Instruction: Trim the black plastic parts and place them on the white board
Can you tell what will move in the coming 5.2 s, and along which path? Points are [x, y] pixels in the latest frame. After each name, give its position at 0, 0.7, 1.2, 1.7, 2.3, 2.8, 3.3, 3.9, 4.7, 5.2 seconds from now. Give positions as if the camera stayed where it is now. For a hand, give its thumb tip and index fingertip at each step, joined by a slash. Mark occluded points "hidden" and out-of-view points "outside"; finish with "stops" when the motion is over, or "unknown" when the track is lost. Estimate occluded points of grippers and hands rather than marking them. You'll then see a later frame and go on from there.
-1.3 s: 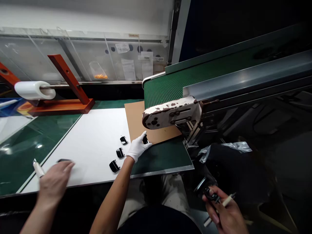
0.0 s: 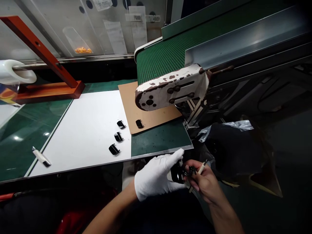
glossy black plastic part: [177, 172] [169, 179] [168, 176] [172, 167] [180, 173] [185, 181] [185, 181] [182, 181] [181, 177] [180, 173]
white-handled trimming knife: [198, 174] [199, 184] [199, 173] [227, 162] [205, 171] [191, 168] [188, 170] [243, 182] [240, 180] [203, 184]
black plastic sprue: [190, 171] [179, 176] [177, 169] [216, 151] hidden hidden hidden hidden hidden hidden
left hand: [183, 185]/[184, 149] [174, 186]/[171, 158] [170, 179]/[177, 163] [175, 173]/[178, 151] [194, 194]/[181, 145] [202, 206]/[190, 148] [198, 204]/[188, 149] [196, 202]/[184, 149] [196, 198]/[181, 149] [193, 200]/[176, 145]
right hand: [185, 165]/[182, 170] [181, 172]/[177, 173] [177, 167]/[173, 166] [213, 153]/[215, 153] [195, 181]/[197, 177] [185, 218]/[189, 174] [186, 213]/[189, 172] [185, 211]/[190, 172] [183, 203]/[192, 178] [181, 204]/[189, 184]

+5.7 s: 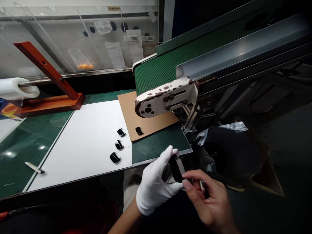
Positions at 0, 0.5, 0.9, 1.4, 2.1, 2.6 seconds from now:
glossy black plastic part: [175, 168] [189, 159] [190, 158] [192, 157] [191, 159] [189, 161]
white-handled trimming knife: [202, 186] [210, 180] [210, 177] [214, 176] [217, 181] [216, 177]
left hand: [186, 183]/[171, 146] [159, 164]/[161, 169] [151, 175]/[139, 184] [154, 181]/[145, 186] [171, 185]/[161, 188] [178, 172]/[179, 159]
right hand: [185, 184]/[182, 181] [202, 166]/[199, 169] [202, 164]/[199, 167] [203, 165]/[199, 166] [200, 173]/[197, 171] [200, 171]/[196, 174]

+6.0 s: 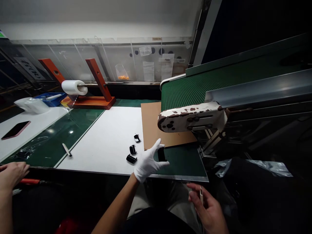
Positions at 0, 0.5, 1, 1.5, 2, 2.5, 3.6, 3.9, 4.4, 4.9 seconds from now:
glossy black plastic part: [161, 155] [171, 180] [173, 183] [173, 201] [182, 225] [185, 221] [188, 210] [189, 207] [188, 209] [197, 215]
white-handled trimming knife: [201, 198] [197, 192] [197, 194] [192, 187] [193, 191] [193, 189] [254, 217] [255, 218] [193, 189] [198, 192]
left hand: [167, 162]/[161, 138] [178, 184]/[173, 159] [178, 190]/[175, 161] [190, 225]/[172, 161] outside/[178, 165] outside/[182, 166] [201, 229]/[182, 168] [199, 225]/[181, 167] [199, 228]/[178, 164] outside/[185, 167]
right hand: [189, 191]/[186, 186] [181, 184]/[180, 190] [182, 187]/[181, 194] [198, 189]/[193, 201] outside/[193, 201] [179, 233]/[190, 195] [186, 232]/[193, 196] [186, 229]/[193, 194] [182, 229]/[194, 193] outside/[198, 194]

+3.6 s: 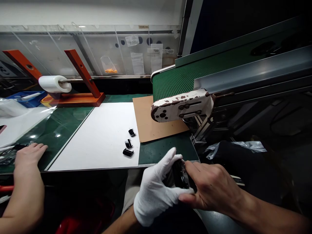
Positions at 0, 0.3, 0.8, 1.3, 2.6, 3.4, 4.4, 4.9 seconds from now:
white-handled trimming knife: [234, 179] [235, 180] [186, 167] [190, 168] [245, 188] [242, 186] [240, 187] [237, 184]
left hand: [194, 197]/[175, 150] [192, 195]/[175, 150] [191, 196]/[171, 147] [196, 206]/[177, 149] [194, 197]/[177, 151] [191, 196]/[177, 151] [192, 194]/[176, 150] [190, 190]/[173, 150]

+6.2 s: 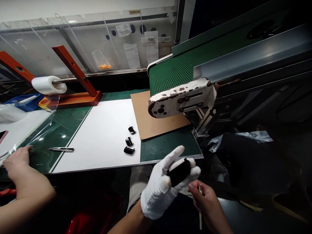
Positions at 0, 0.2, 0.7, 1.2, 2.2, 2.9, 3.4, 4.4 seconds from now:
glossy black plastic part: [179, 172] [180, 174] [176, 173] [183, 177] [187, 180] [185, 176] [182, 170] [181, 171]
white-handled trimming knife: [200, 203] [194, 207] [203, 189] [196, 172] [257, 188] [251, 181] [247, 176] [248, 177]
left hand: [168, 181]/[182, 150] [167, 177]/[185, 152] [166, 184]/[177, 148] [200, 205]/[172, 146] [202, 206]/[179, 150] [200, 198]/[176, 148] [197, 189]/[173, 143] [194, 191]/[173, 144]
right hand: [188, 182]/[191, 193] [185, 184]/[189, 193] [199, 175]/[192, 178] [186, 233]/[200, 184] [182, 216]/[193, 175] [181, 210]/[194, 175] [178, 203]/[192, 173] [176, 204]/[190, 172]

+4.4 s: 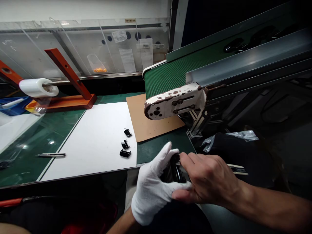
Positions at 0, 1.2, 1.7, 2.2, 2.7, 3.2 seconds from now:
glossy black plastic part: [176, 168] [173, 165] [175, 169] [177, 169] [178, 162] [176, 166]
white-handled trimming knife: [235, 169] [228, 165] [234, 169] [239, 170] [205, 166] [200, 168]
left hand: [189, 186]/[169, 144] [187, 176]/[168, 142] [191, 188]/[168, 145] [189, 183]/[170, 145] [187, 174]/[168, 137] [177, 170]/[178, 142]
right hand: [173, 198]/[186, 170] [172, 190]/[183, 169] [174, 201]/[185, 170] [176, 197]/[187, 173] [197, 169]/[190, 166] [182, 169]/[183, 173]

